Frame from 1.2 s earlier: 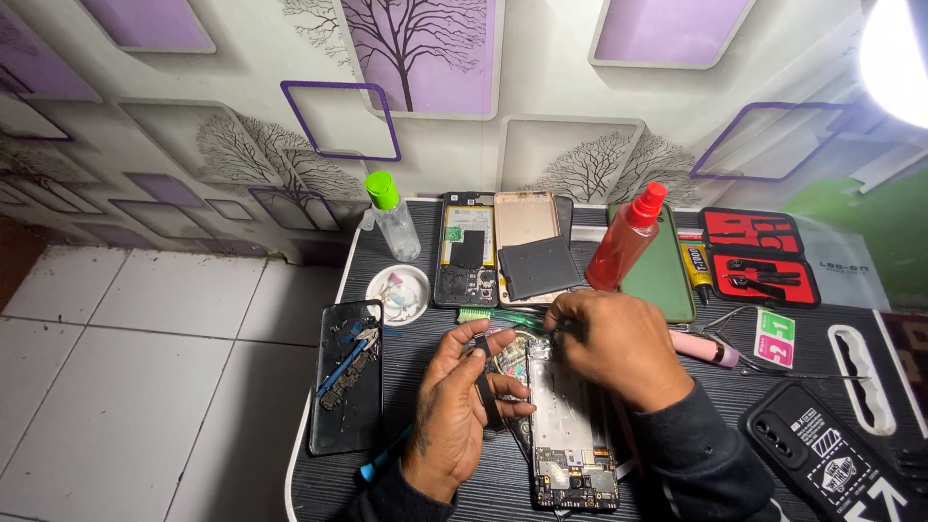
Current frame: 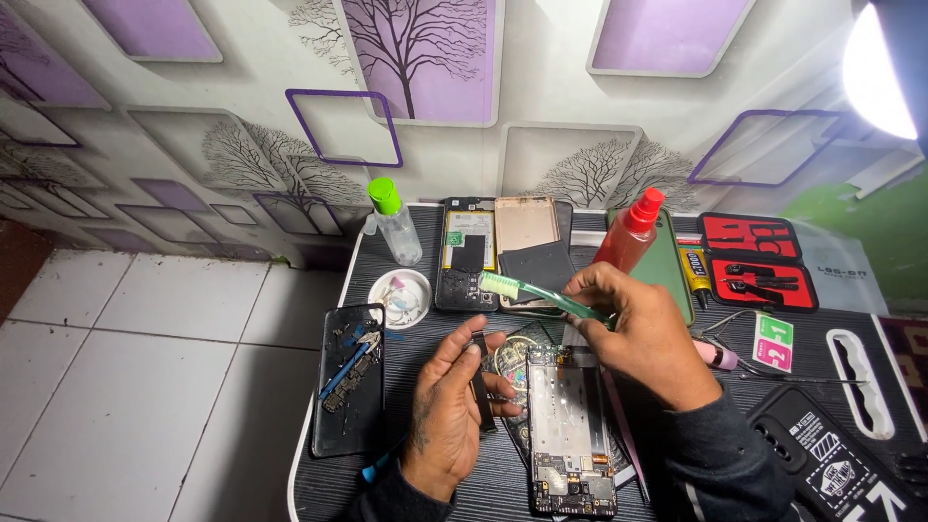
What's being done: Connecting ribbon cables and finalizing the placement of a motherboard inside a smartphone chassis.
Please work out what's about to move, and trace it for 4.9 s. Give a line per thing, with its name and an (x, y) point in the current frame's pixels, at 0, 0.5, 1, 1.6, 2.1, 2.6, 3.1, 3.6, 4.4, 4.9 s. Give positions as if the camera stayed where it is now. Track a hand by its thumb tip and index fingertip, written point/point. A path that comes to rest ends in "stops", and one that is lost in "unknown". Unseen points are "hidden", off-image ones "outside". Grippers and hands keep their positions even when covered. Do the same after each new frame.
green toothbrush: (548, 299) (551, 329) (547, 332) (546, 330) (565, 323) (541, 338) (532, 346) (527, 368) (530, 345) (528, 371)
black ribbon cable: (481, 389) (481, 388) (488, 391) (488, 389) (487, 383) (493, 376) (491, 369) (481, 365) (494, 376) (485, 367)
left hand: (475, 348)/(483, 318) (481, 347)/(476, 343) (489, 353)/(493, 335) (487, 350)/(495, 337) (482, 350)/(488, 331) (478, 362)/(485, 323) (455, 337)/(475, 307) (432, 324)/(456, 292) (453, 328)/(490, 306) (438, 323)/(457, 295)
right hand: (589, 321)/(572, 295) (559, 322)/(556, 318) (551, 330)/(554, 322) (545, 328)/(552, 325) (563, 323)/(572, 316) (541, 337)/(552, 336) (540, 346)/(556, 359) (528, 367)/(579, 373) (532, 341)/(580, 361) (533, 370)/(549, 391)

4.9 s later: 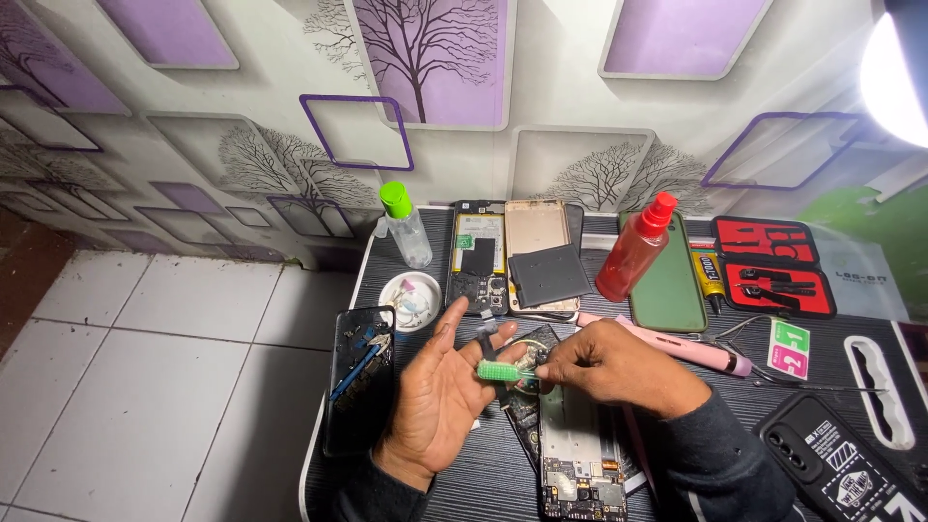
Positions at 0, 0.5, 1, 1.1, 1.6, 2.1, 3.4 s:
green toothbrush: (536, 374) (541, 387) (520, 356) (519, 356) (572, 360) (574, 341) (544, 344)
black ribbon cable: (493, 370) (464, 355) (476, 347) (476, 347) (528, 397) (540, 392) (494, 356)
left hand: (446, 326)/(465, 297) (454, 335)/(443, 294) (458, 338)/(456, 295) (460, 340)/(457, 295) (481, 354)/(497, 313) (539, 407)/(536, 395) (499, 360)/(501, 317)
right hand: (541, 373)/(557, 394) (546, 387)/(560, 403) (498, 383)/(503, 380) (501, 381)/(527, 390) (556, 410)/(568, 404) (547, 389)/(561, 390) (542, 345)/(588, 368)

